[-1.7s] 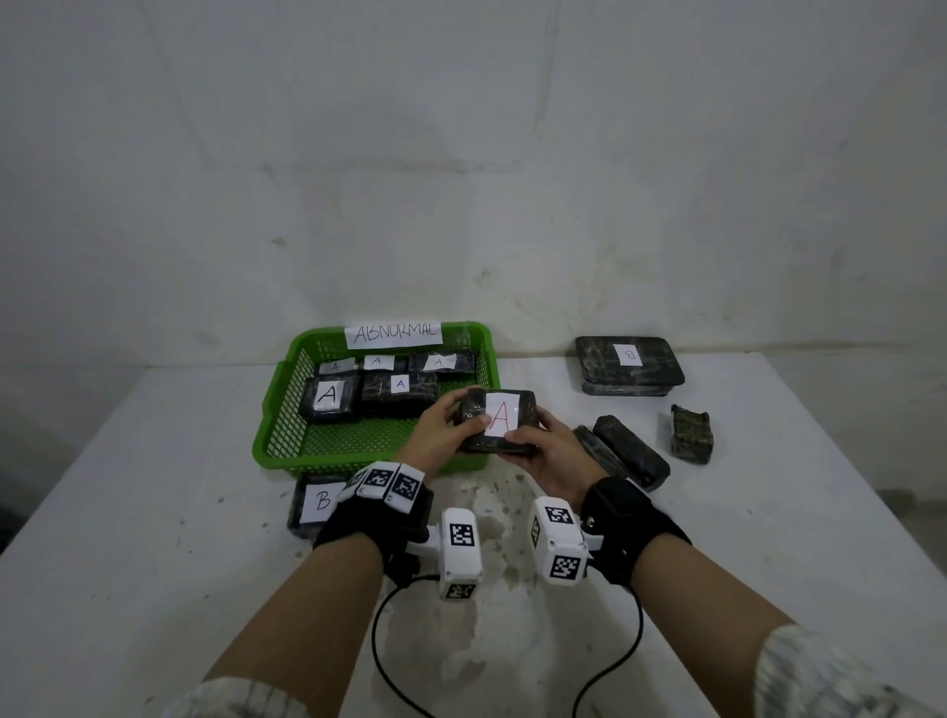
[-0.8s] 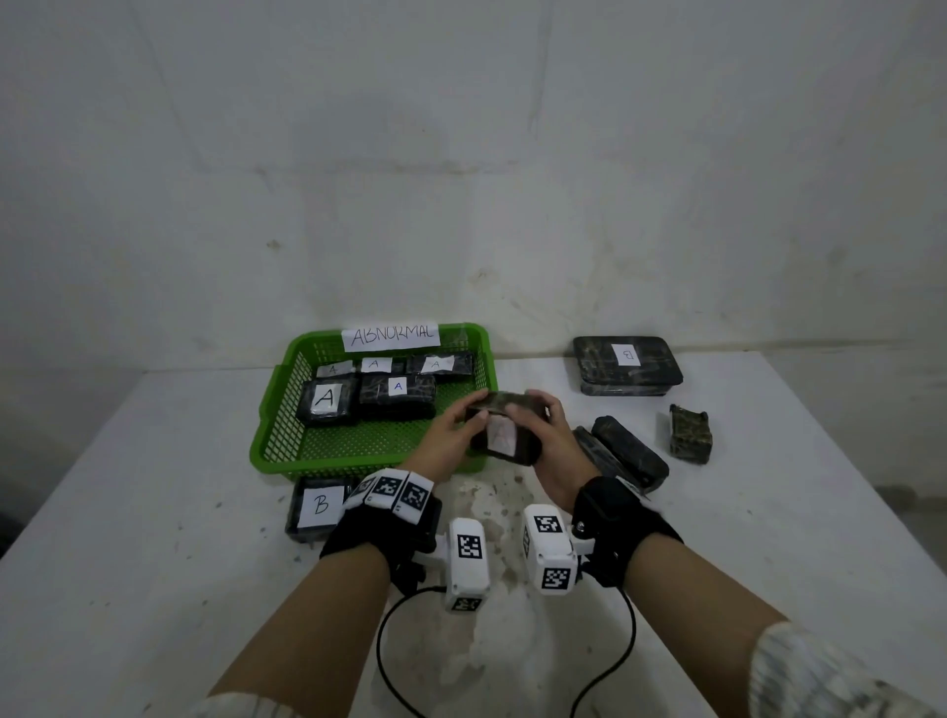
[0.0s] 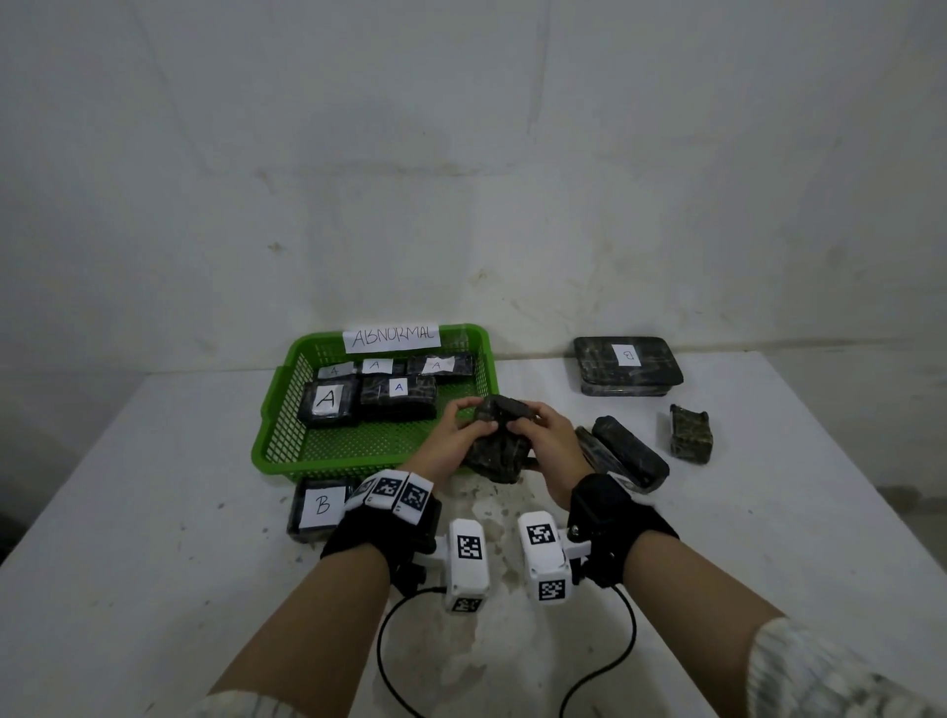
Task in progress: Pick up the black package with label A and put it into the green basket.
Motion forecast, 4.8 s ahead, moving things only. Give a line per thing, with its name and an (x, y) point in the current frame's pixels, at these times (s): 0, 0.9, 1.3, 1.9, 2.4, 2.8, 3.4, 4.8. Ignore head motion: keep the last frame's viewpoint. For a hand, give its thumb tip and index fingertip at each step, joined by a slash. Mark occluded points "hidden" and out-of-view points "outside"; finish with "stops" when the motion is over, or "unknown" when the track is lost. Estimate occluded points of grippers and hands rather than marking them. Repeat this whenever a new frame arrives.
black package with red A label: (500, 438) (494, 434) (495, 438) (482, 431) (521, 421) (498, 427) stops
left hand: (495, 426)/(485, 403) (476, 448)/(488, 403) (494, 414)/(488, 409) (484, 415)/(477, 404) (493, 413)/(495, 398) (478, 405)/(482, 403) (491, 412)/(484, 403) (471, 401)/(473, 413)
right hand: (509, 423)/(505, 408) (517, 399)/(495, 401) (503, 422)/(497, 413) (491, 434)/(487, 405) (531, 412)/(513, 434) (526, 396)/(500, 421) (500, 427)/(510, 416) (493, 411)/(508, 419)

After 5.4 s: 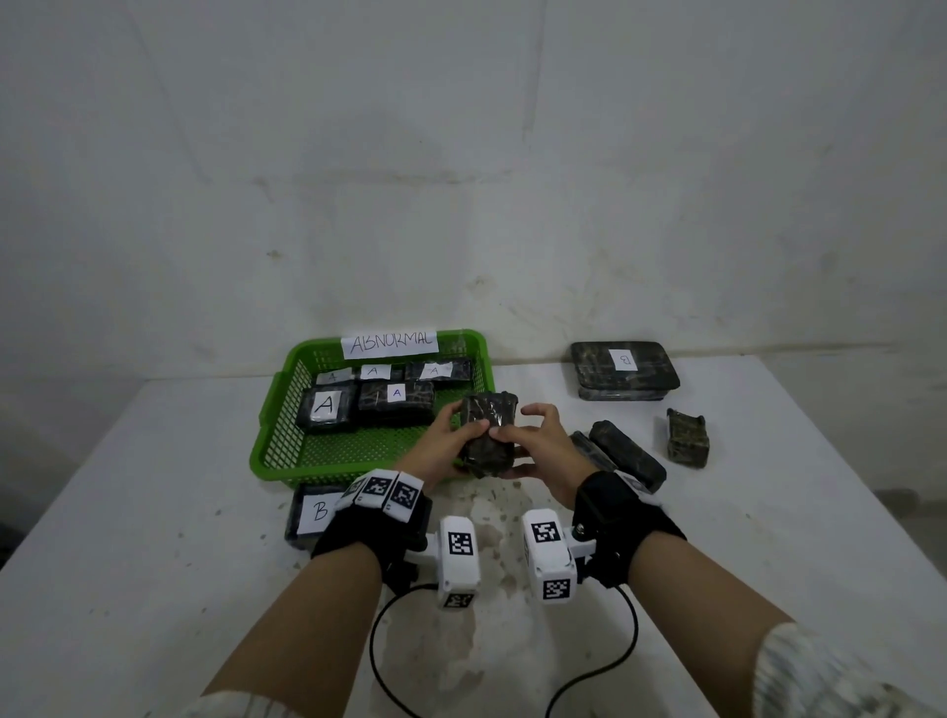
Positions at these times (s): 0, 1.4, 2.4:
black package with red A label: (487, 432) (494, 424) (470, 442)
left hand: (489, 421)/(472, 404) (483, 402)/(482, 399) (439, 409)/(445, 414)
right hand: (491, 430)/(517, 411) (497, 412)/(482, 407) (502, 414)/(464, 447)

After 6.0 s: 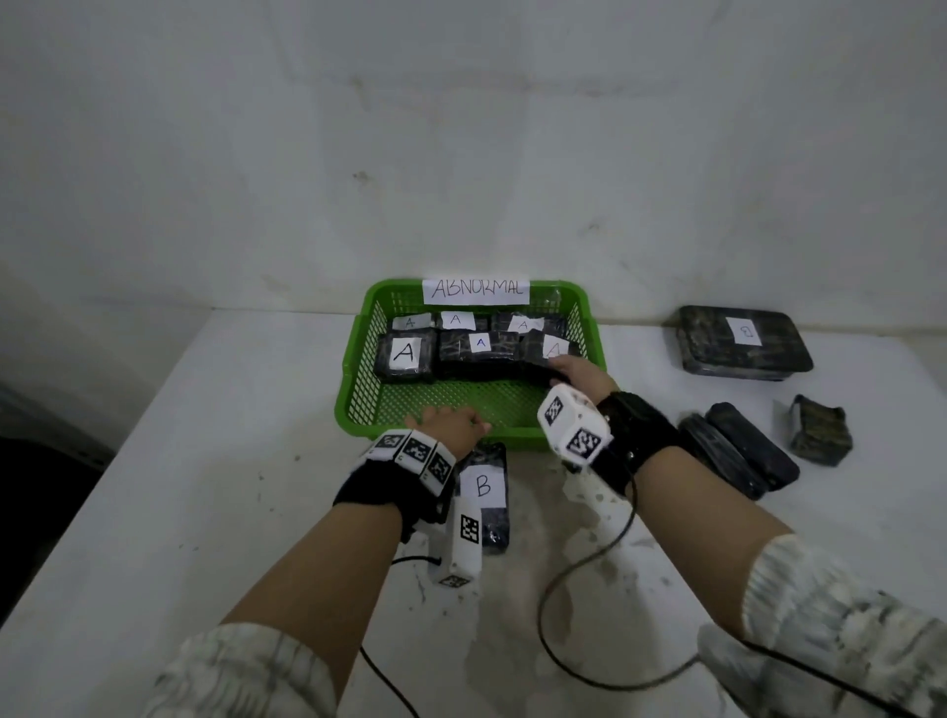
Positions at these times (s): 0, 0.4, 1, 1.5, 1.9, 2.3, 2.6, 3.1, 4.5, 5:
long black package with black A label: (719, 454) (706, 444) (673, 384) (555, 419) (529, 424) (533, 431) (532, 429) (538, 405) (541, 387) (534, 396)
left hand: (485, 426)/(476, 427) (594, 458)/(586, 412) (593, 402)/(580, 392) (532, 373)/(535, 355) (518, 375)/(507, 359) (520, 376)/(515, 361) (517, 372)/(515, 356) (525, 387)/(513, 357) (521, 411)/(511, 367) (520, 405)/(523, 365)
right hand: (550, 362)/(551, 368) (680, 426)/(701, 400) (651, 413)/(682, 375) (572, 384)/(562, 373) (536, 369)/(522, 374) (549, 367)/(521, 375) (532, 369)/(528, 370) (535, 388)/(543, 368) (533, 423)/(543, 374) (564, 387)/(552, 369)

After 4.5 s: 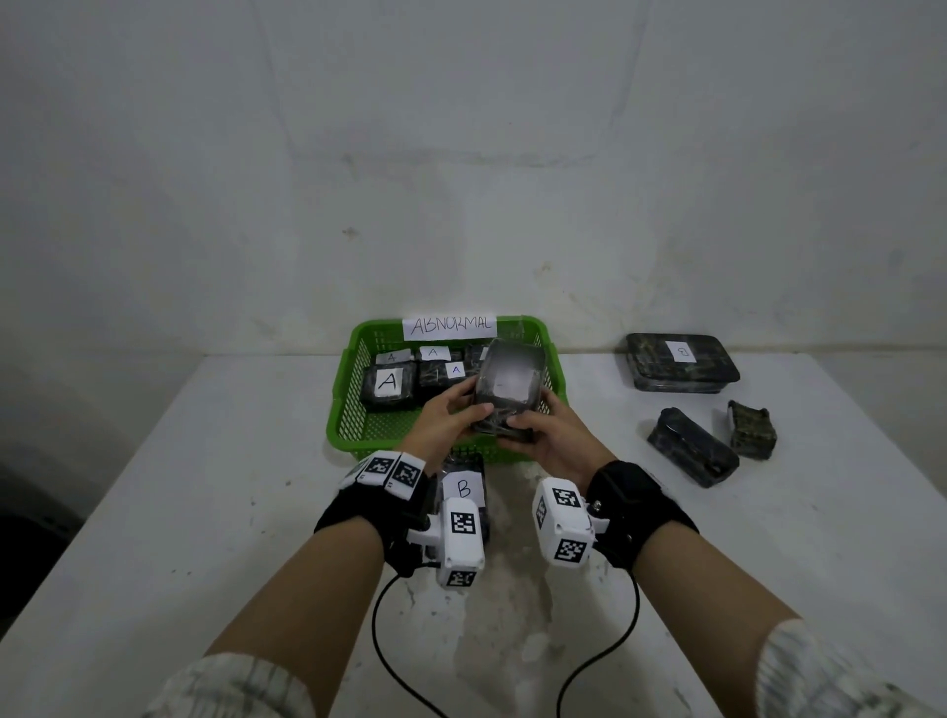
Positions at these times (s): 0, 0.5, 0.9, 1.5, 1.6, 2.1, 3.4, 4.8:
long black package with black A label: (507, 388) (502, 394) (500, 415) (504, 430) (509, 431) (518, 432) (511, 400) (497, 422)
left hand: (493, 414)/(484, 380) (492, 408)/(493, 375) (488, 396)/(503, 405) (495, 383)/(485, 384) (499, 386)/(489, 384) (501, 397)/(494, 389) (501, 413)/(481, 378) (494, 389)/(493, 372)
right hand: (504, 424)/(510, 384) (528, 390)/(517, 376) (524, 380)/(526, 380) (521, 389)/(508, 382) (518, 385)/(510, 380) (512, 399)/(510, 380) (499, 428)/(513, 382) (522, 379)/(509, 400)

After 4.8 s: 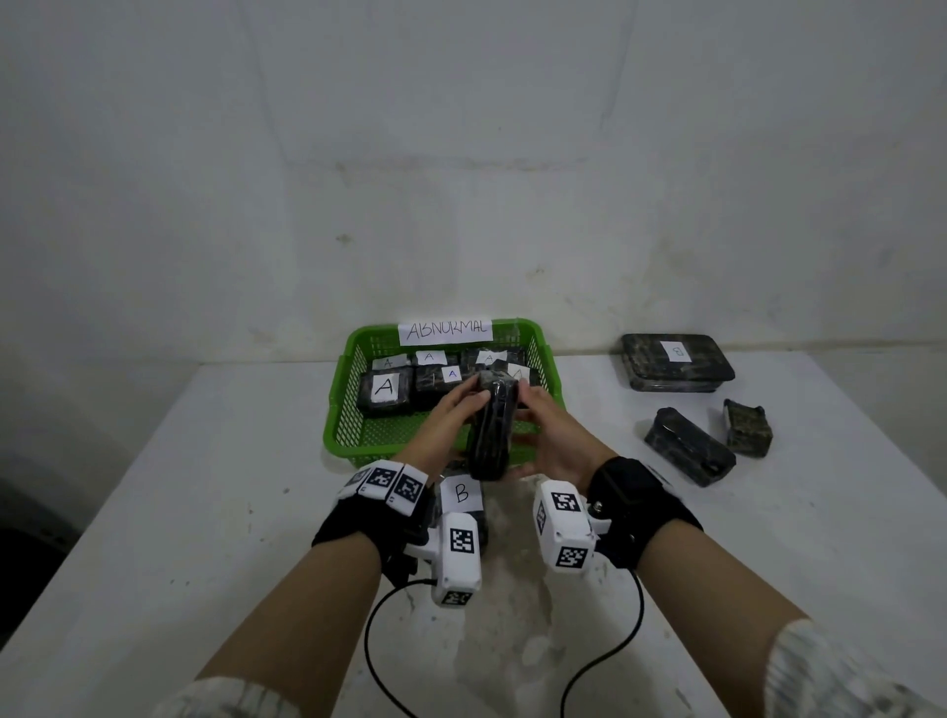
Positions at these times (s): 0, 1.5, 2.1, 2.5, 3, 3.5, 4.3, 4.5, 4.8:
long black package with black A label: (493, 425) (497, 406) (492, 413) (505, 415) (513, 427) (514, 419) (493, 414) (500, 405) (497, 417)
left hand: (489, 392)/(488, 375) (489, 427)/(488, 385) (470, 423)/(481, 394) (484, 441)/(494, 409) (512, 419)/(502, 389) (512, 434)/(502, 393) (490, 411)/(489, 383) (475, 410)/(477, 373) (472, 432)/(475, 403)
right hand: (517, 381)/(504, 403) (493, 419)/(510, 395) (528, 385)/(527, 376) (524, 376)/(496, 387) (513, 379)/(500, 388) (512, 404)/(506, 381) (491, 444)/(498, 384) (507, 412)/(529, 375) (520, 395)/(531, 379)

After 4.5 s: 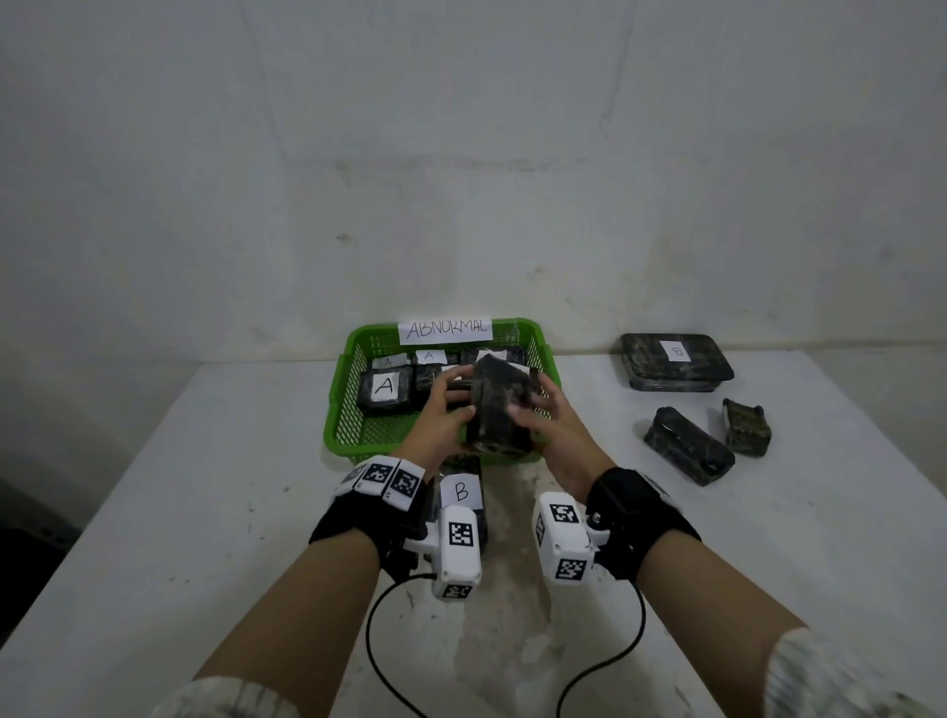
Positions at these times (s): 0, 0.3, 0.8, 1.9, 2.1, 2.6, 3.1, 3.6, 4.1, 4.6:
long black package with black A label: (500, 404) (497, 416) (495, 425) (508, 423) (508, 421) (497, 407) (505, 425) (506, 407) (476, 428) (483, 419)
left hand: (475, 409)/(477, 372) (472, 431)/(475, 402) (508, 434)/(505, 417) (501, 447)/(498, 409) (499, 453)/(501, 409) (480, 379)/(504, 400) (495, 398)/(499, 402) (464, 403)/(463, 374) (456, 411)/(468, 414) (459, 421)/(479, 427)
right hand: (507, 411)/(528, 374) (520, 394)/(531, 378) (509, 392)/(497, 375) (500, 425)/(516, 381) (500, 429)/(522, 382) (493, 399)/(497, 374) (494, 413)/(493, 394) (558, 395)/(558, 377) (494, 412)/(477, 385) (484, 436)/(482, 389)

